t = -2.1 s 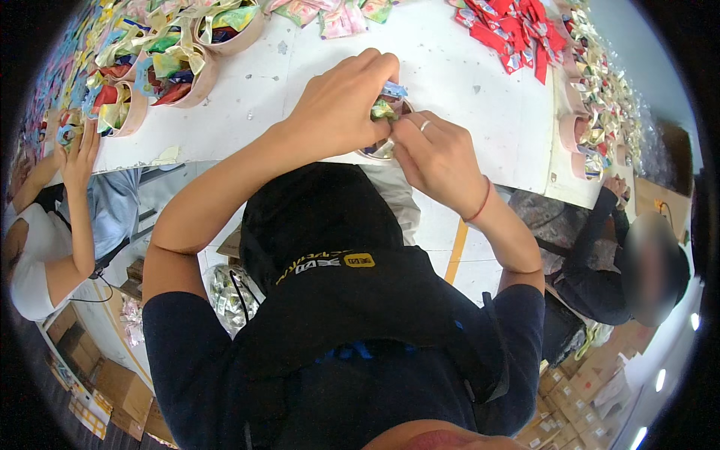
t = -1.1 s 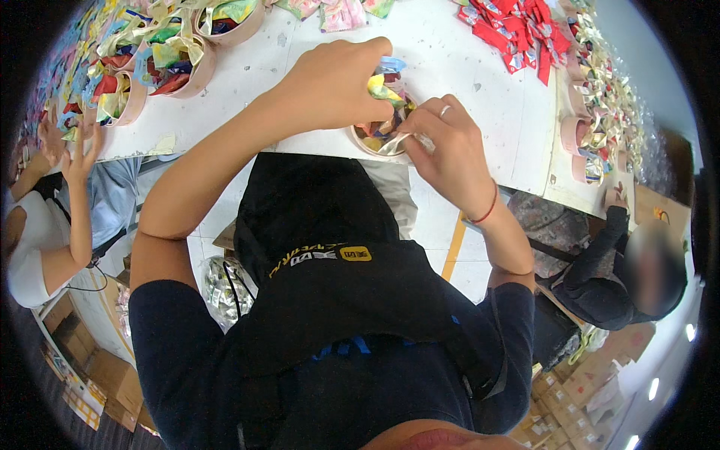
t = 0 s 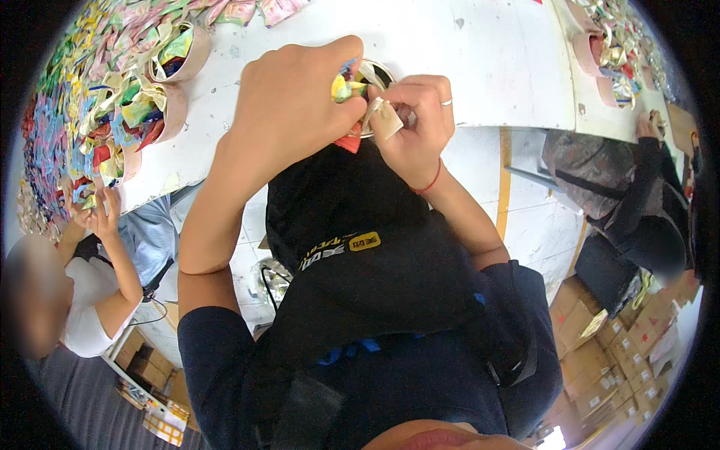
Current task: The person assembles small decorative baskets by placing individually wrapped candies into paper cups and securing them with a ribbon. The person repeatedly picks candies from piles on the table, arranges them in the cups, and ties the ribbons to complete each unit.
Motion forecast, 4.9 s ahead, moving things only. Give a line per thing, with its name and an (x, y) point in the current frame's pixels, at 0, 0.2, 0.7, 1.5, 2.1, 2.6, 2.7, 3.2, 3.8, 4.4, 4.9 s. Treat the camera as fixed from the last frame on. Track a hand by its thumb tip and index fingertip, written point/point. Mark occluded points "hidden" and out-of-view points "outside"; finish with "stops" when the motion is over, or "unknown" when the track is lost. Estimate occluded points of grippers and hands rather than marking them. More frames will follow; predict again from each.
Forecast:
pink paper cup with cream ribbon: (368, 99) (357, 101) (333, 100) (353, 93) (345, 85) (350, 88) (360, 87) stops
bunch of colorful wrapped candies: (347, 92) (339, 95) (315, 87) (346, 90) (347, 64) (353, 41) (361, 38) (368, 36) (364, 48) (351, 53) (356, 56)
left hand: (353, 94)/(338, 70) (343, 85)/(330, 64) (324, 90)/(326, 63) (369, 108)/(308, 73) (325, 82)/(316, 55) (354, 69)/(339, 45) (353, 65)/(340, 34) (363, 56)/(361, 32) (357, 59)/(354, 36) (356, 88)/(351, 40) (354, 85)/(358, 46)
right hand: (368, 98)/(382, 96) (363, 98)/(373, 95) (351, 122)/(352, 111) (357, 102)/(375, 75) (369, 92)/(374, 75) (362, 82)/(368, 75) (365, 74)/(364, 71) (371, 92)/(371, 81) (370, 94)/(379, 85) (386, 79)/(378, 72) (399, 98)/(391, 99)

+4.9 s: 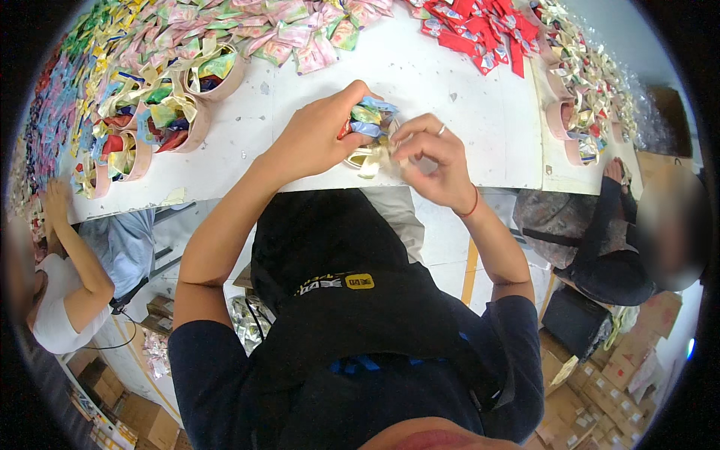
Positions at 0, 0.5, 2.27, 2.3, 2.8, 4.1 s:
left hand: (361, 140)/(370, 107) (354, 140)/(370, 106) (358, 138)/(369, 104) (357, 138)/(368, 105) (356, 156)/(390, 82) (357, 149)/(385, 88)
right hand: (399, 156)/(393, 157) (391, 141)/(388, 141) (384, 163)/(382, 150) (384, 161)/(377, 147) (380, 150)/(380, 143) (381, 144)/(389, 138)

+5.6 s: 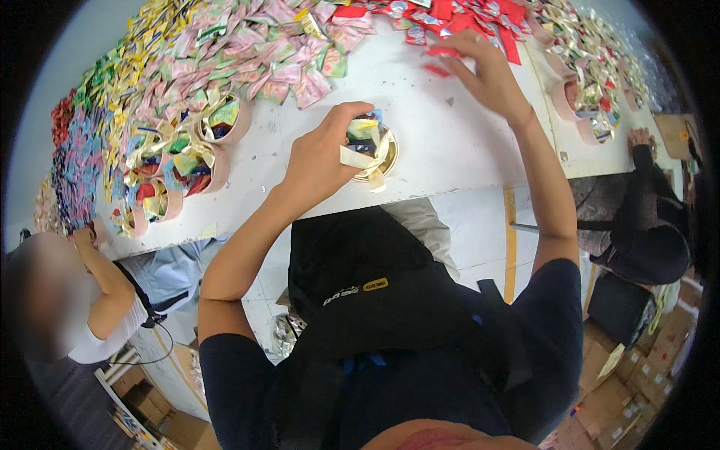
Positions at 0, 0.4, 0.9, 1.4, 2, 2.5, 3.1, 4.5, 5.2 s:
pink paper cup with cream ribbon: (370, 152) (373, 150) (371, 153) (370, 155) (372, 153) (363, 156) (374, 150) (347, 144) (354, 151)
bunch of colorful wrapped candies: (362, 128) (366, 127) (365, 131) (368, 136) (371, 135) (361, 135) (373, 142) (341, 124) (337, 116)
red candy packet: (439, 62) (403, 138) (400, 139) stops
pink and green candy packet: hidden hidden hidden (310, 92) (388, 161) (362, 157) hidden (344, 144) hidden
white and green candy packet: hidden hidden hidden hidden hidden hidden hidden (380, 154) (363, 138)
left hand: (371, 162)/(366, 112) (375, 156)/(369, 111) (364, 155)/(362, 111) (360, 157)/(370, 128) (361, 155)/(375, 126) (362, 169)/(373, 123) (365, 160)/(375, 125) (346, 149)/(351, 107) (351, 174)/(346, 169)
right hand: (447, 60)/(435, 46) (401, 147)/(402, 139) (387, 139)/(393, 130) (318, 92)/(302, 84) (405, 161)/(396, 153) (372, 160)/(378, 155) outside (382, 163)/(374, 147) (365, 151)/(359, 134)

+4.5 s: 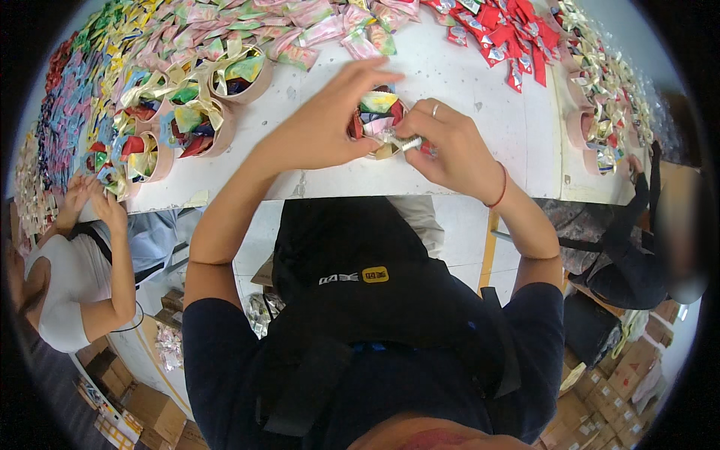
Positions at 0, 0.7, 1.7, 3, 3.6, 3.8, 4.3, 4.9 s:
pink paper cup with cream ribbon: (379, 127) (382, 135) (394, 140) (380, 135) (376, 138) (378, 140) (377, 145) (396, 147)
bunch of colorful wrapped candies: (378, 105) (373, 96) (390, 122) (368, 113) (372, 105) (374, 108) (373, 106) (383, 108)
white and green candy packet: (409, 144) (394, 124) hidden hidden hidden hidden hidden hidden
yellow and blue candy packet: hidden hidden outside (429, 139) (404, 143) (396, 144) (392, 138) (387, 131)
left hand: (376, 131)/(394, 90) (375, 159)/(370, 153) (384, 182)/(400, 171) (364, 172)/(377, 169) (374, 168)/(384, 160) (376, 169)/(386, 162) (366, 165)/(374, 159) (370, 155)/(380, 140)
right hand: (407, 154)/(406, 136) (393, 138)/(391, 120) outside (430, 151)/(425, 131) (401, 148)/(396, 141) (408, 148)/(405, 134) (398, 147)/(384, 138) (402, 132)/(407, 126)

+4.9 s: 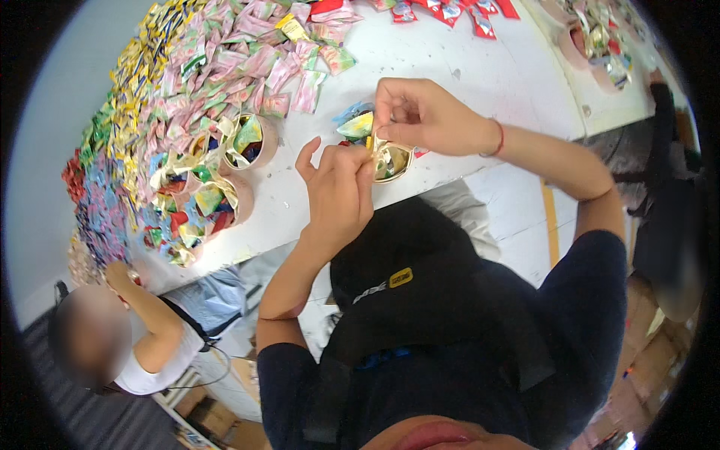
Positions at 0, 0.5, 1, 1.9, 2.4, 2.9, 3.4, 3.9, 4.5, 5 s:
pink paper cup with cream ribbon: (385, 155) (390, 152) (402, 147) (395, 151) (389, 150) (400, 151) (599, 119) hidden hidden hidden
pink paper cup with cream ribbon: (248, 142) (248, 142) (248, 142) (248, 142) (248, 142) (248, 142) (248, 142) (248, 142) (273, 136) (324, 146)
bunch of colorful wrapped candies: (357, 124) (374, 123) (381, 118) (376, 117) (373, 112) (384, 114) hidden hidden hidden hidden
red candy packet: (421, 152) (421, 152) (421, 152) (421, 152) (421, 152) (421, 152) (421, 152) (421, 152) (432, 71) (419, 50)
pink and green candy packet: hidden hidden hidden (434, 101) (434, 101) (434, 101) (434, 101) (434, 101) (428, 44) (447, 35)
yellow and blue candy packet: (370, 144) (386, 139) hidden hidden hidden hidden hidden hidden hidden hidden
green and yellow candy packet: hidden (250, 132) (250, 132) (250, 132) (250, 132) hidden hidden hidden (281, 128) (339, 147)
left hand: (367, 170)/(368, 154) (393, 172)/(373, 163) (377, 163)/(373, 156) (369, 140)/(358, 114) (391, 152)/(371, 121) (400, 148)/(376, 104) (344, 130)/(327, 104) (304, 216)/(291, 207) (301, 157)/(291, 153) (321, 195)/(297, 185)
right hand: (383, 139)/(386, 131) (400, 133)/(405, 114) (392, 182)/(415, 87) (382, 179)/(406, 93) (378, 180)/(399, 94) (383, 191)/(413, 86) (577, 116)/(626, 118) (531, 123)/(537, 100) (432, 68)/(433, 64) (375, 143)/(359, 123)

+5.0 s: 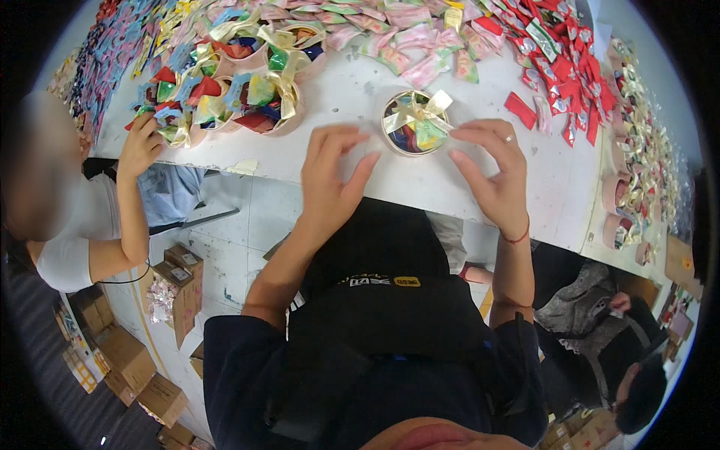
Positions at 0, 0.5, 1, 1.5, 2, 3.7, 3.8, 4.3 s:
pink paper cup with cream ribbon: (415, 124) (422, 135) (425, 134) (431, 140) (431, 171) (467, 172) (466, 172) (469, 166)
green and yellow candy packet: (428, 135) (430, 138) (425, 132) (430, 142) (445, 151) (420, 115) (424, 124) (424, 113)
blue and pink cartoon candy packet: hidden hidden (429, 121) (433, 128) hidden (468, 178) (467, 178) (473, 172)
left hand: (375, 161)/(362, 137) (428, 154)/(413, 100) (418, 160)/(412, 114) (425, 158)/(424, 130) (419, 169)/(429, 147) (417, 126)/(415, 116) (433, 141)/(433, 130) (464, 181)/(458, 174)
right hand: (458, 155)/(462, 131) (437, 150)/(433, 110) (446, 161)/(450, 141) (448, 160)/(449, 145) (457, 176)/(459, 152) (496, 162)/(492, 157) (496, 162)/(491, 157) (504, 160)/(495, 153)

